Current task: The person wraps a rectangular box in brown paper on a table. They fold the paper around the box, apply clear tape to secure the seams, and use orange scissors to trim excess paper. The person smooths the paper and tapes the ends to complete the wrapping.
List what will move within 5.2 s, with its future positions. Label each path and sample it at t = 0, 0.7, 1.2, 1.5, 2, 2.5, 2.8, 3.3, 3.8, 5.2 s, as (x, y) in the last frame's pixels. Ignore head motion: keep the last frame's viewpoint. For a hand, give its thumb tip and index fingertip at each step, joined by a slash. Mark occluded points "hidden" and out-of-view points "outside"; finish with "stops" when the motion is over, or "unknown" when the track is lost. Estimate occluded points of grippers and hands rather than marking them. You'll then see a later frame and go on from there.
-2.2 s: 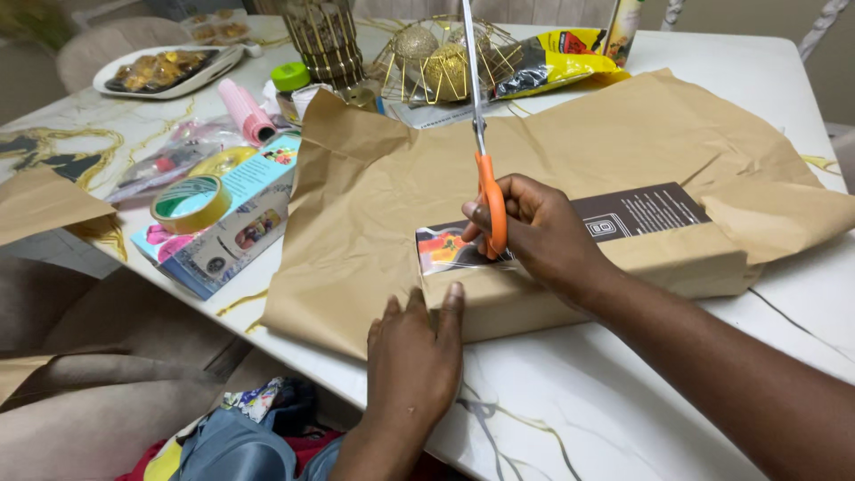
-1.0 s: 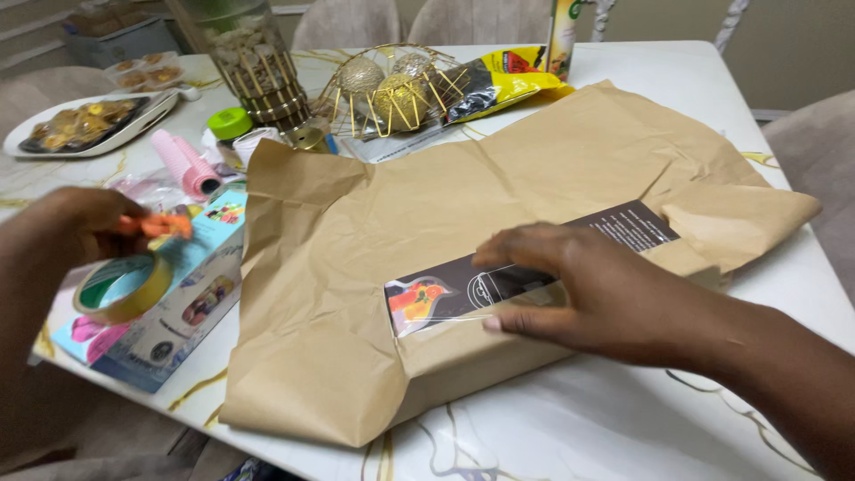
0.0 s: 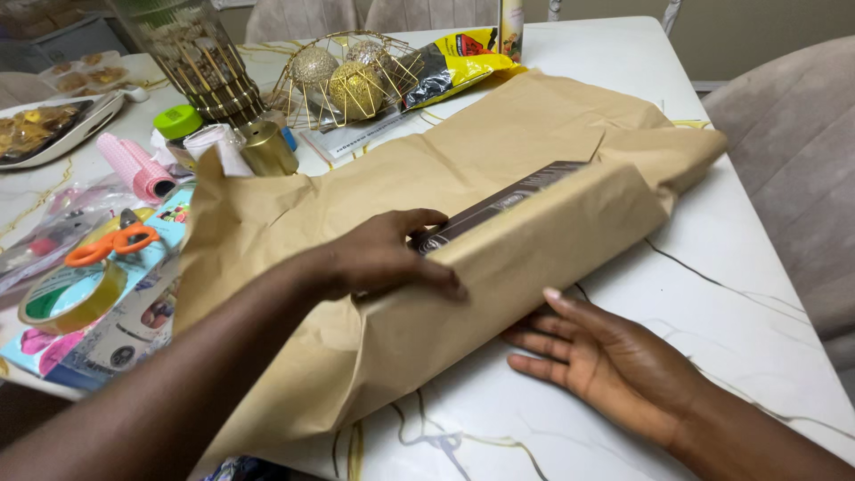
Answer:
dark rectangular box: (514, 220) (504, 231) (497, 238) (507, 240) (540, 231) (572, 223) (575, 217) (552, 212) (544, 220) hidden
brown wrapping paper sheet: (468, 240) (425, 273) (445, 265) (463, 267) (545, 290) (574, 287) (567, 278) (549, 272) (537, 271) (645, 170)
left hand: (454, 287)/(442, 227) (434, 268)/(455, 287) (479, 233)/(491, 248) (487, 239)/(498, 255) (609, 260)/(530, 249) (609, 269)/(557, 221) (403, 276)/(363, 296) (482, 319)/(479, 317) (544, 360)/(548, 358) (400, 112)/(378, 68)
right hand: (558, 294)/(528, 302) (498, 275)/(496, 270) (553, 196)/(534, 209) (564, 184)/(547, 201) (566, 173)/(565, 199) (543, 220)/(558, 125) (558, 222)/(573, 123) (555, 228)/(550, 132) (561, 225)/(536, 156) outside

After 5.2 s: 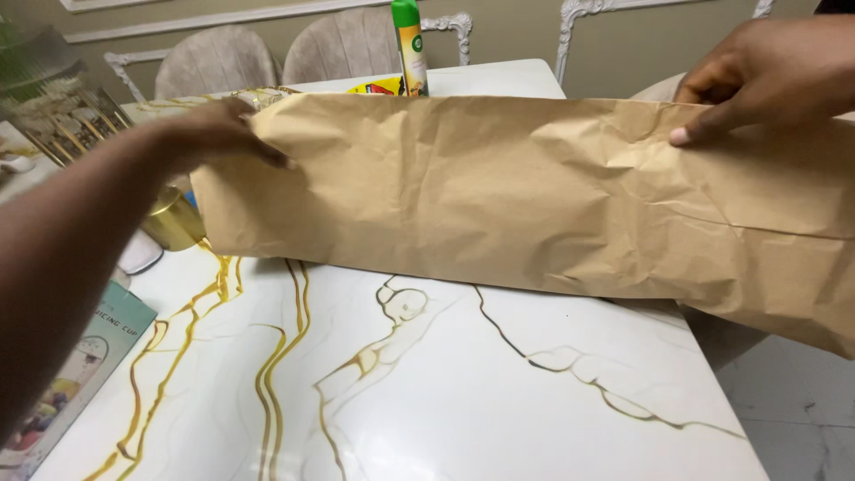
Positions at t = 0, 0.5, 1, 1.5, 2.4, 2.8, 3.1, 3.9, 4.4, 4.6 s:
brown wrapping paper sheet: (521, 198) (515, 205) (480, 201) (474, 215) (479, 218) (506, 222) (500, 218) (485, 224) stops
left hand: (285, 169)/(263, 126) (226, 153)/(234, 160) (214, 154)/(226, 176) (207, 154)/(220, 173) (207, 145)/(222, 165) (357, 152)/(353, 114) (486, 216)/(476, 174) (375, 179)/(366, 185) (187, 183)/(207, 219) (166, 195)/(185, 224)
right hand: (682, 140)/(692, 136) (739, 207)/(739, 216) (824, 221)/(797, 237) (799, 208)/(781, 234) (765, 195)/(772, 190) (744, 217)/(741, 220) (756, 202)/(769, 205) (498, 182)/(516, 178) stops

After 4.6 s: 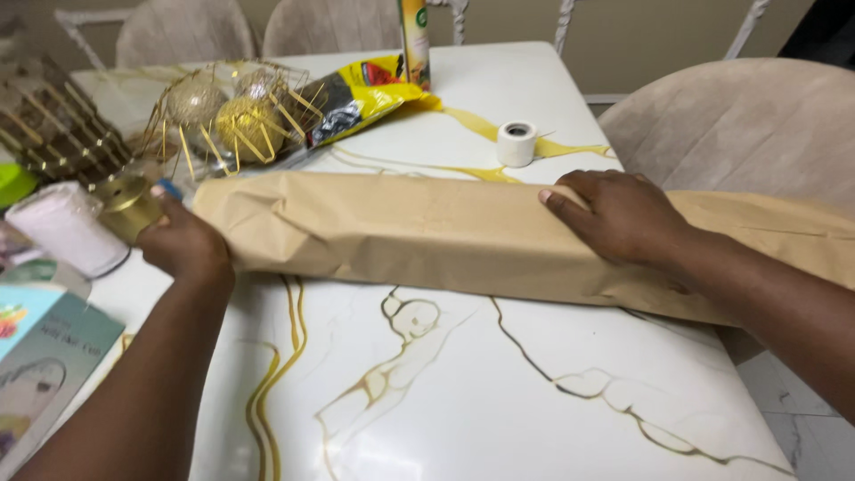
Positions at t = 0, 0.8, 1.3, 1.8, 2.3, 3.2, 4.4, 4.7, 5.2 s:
brown wrapping paper sheet: (528, 240) (543, 242) (559, 253) (562, 261) (550, 330) (536, 319) (492, 326) (486, 321) (495, 335)
left hand: (158, 193)/(178, 224) (552, 217)/(529, 193) (559, 214)/(515, 188) (548, 210)/(511, 204) (518, 366)/(501, 309) (553, 294)/(483, 241) (453, 296)/(419, 276) (449, 292)/(404, 265) (449, 288)/(406, 260)
right hand: (546, 199)/(560, 195) (576, 195)/(577, 184) (622, 213)/(625, 180) (591, 310)/(582, 201) (594, 411)/(602, 328) (645, 370)/(634, 274) (773, 348)/(743, 342) (773, 368)/(750, 367) (775, 238)/(758, 216)

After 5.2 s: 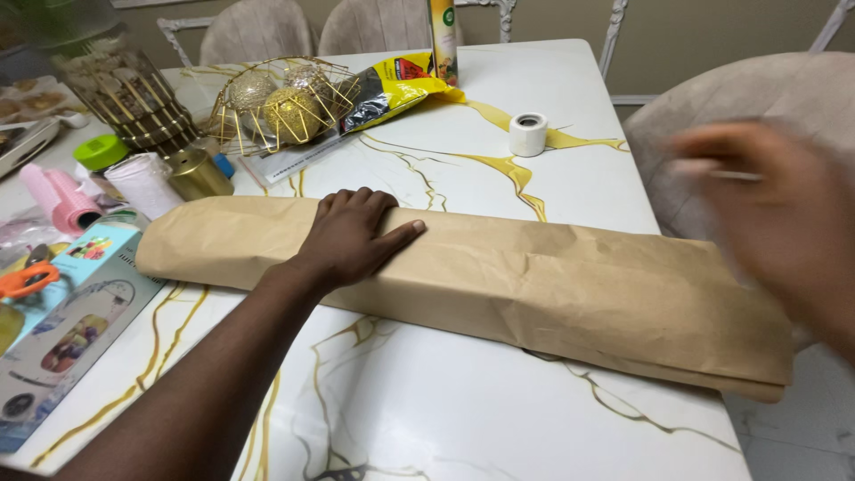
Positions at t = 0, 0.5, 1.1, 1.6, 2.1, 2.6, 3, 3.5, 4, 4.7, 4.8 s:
brown wrapping paper sheet: (461, 278) (448, 269) (468, 270) (436, 266) (453, 263) (438, 263) (451, 270) (454, 271) (474, 302) (479, 308) (473, 299)
left hand: (419, 228)/(392, 210) (314, 214)/(305, 200) (237, 238)/(212, 225) (268, 267)/(253, 253) (224, 223)/(222, 230) (364, 210)/(363, 175) (420, 235)/(411, 205) (441, 234)/(427, 195) (477, 242)/(448, 240) (471, 229)/(443, 246) (473, 229)/(441, 247)
right hand: (721, 201)/(709, 182) (389, 274)/(393, 228) (385, 271)/(394, 223) (385, 266)/(392, 219) (389, 264)/(396, 220) (394, 267)/(396, 220) (537, 237)/(546, 239) (539, 249)/(562, 250) (543, 239)/(548, 249) (610, 331)/(592, 310) (625, 331)/(610, 318)

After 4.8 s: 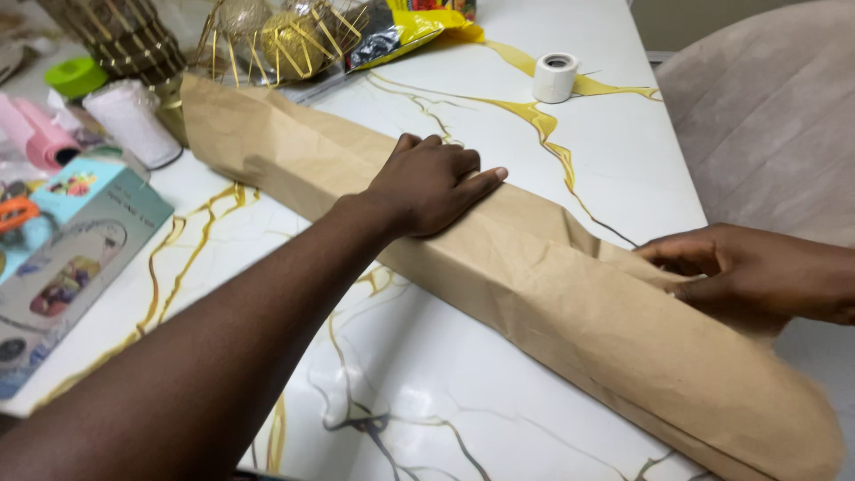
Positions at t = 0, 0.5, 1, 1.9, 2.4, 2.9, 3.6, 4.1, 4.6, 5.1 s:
brown wrapping paper sheet: (494, 254) (502, 268) (497, 252) (497, 247) (490, 252) (503, 252) (478, 238) (475, 241) (453, 213) (439, 211)
left hand: (502, 177)/(463, 197) (500, 175)/(466, 196) (500, 168)/(465, 190) (497, 158)/(459, 185) (484, 147)/(449, 180) (478, 150)/(444, 183) (354, 196)/(359, 155) (250, 120)/(241, 99) (424, 206)/(405, 158) (406, 203)/(404, 157)
right hand: (655, 294)/(637, 279) (737, 335)/(731, 342) (776, 366)/(768, 361) (746, 367)/(758, 358) (748, 362)/(764, 348) (472, 334)/(451, 276) (471, 290)/(435, 226) (479, 286)/(436, 226) (488, 238)/(453, 181) (439, 273)/(426, 177)

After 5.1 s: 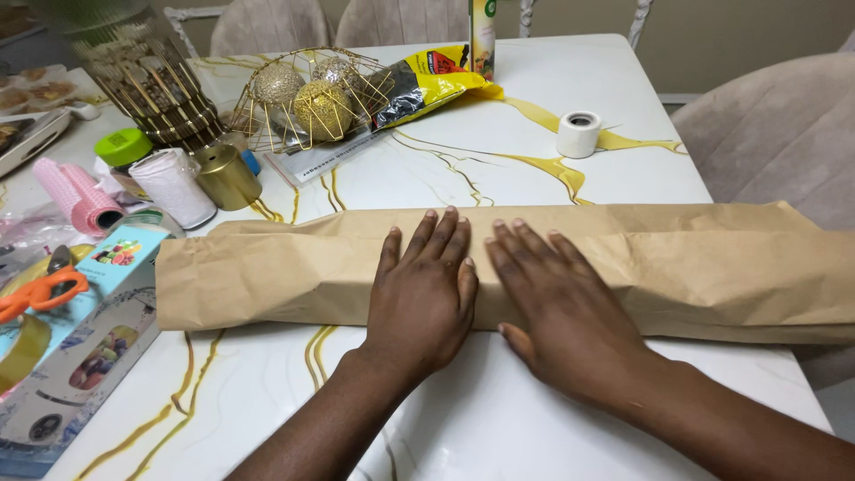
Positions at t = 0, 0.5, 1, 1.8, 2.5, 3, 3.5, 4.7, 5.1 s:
brown wrapping paper sheet: (501, 270) (507, 264) (504, 263) (507, 270) (506, 277) (509, 268) (541, 268) (544, 260) (529, 264)
left hand: (469, 263)/(461, 217) (403, 247)/(381, 207) (366, 242)/(348, 208) (297, 246)/(290, 232) (319, 253)/(340, 236) (414, 188)/(410, 150) (541, 235)/(504, 192) (536, 230)/(500, 186) (482, 239)/(455, 186)
right hand: (503, 331)/(489, 237) (556, 315)/(571, 225) (532, 293)/(517, 205) (530, 302)/(519, 213) (527, 308)/(515, 216) (529, 303)/(521, 214) (703, 146)/(686, 110) (648, 162)/(666, 130) (480, 241)/(486, 189)

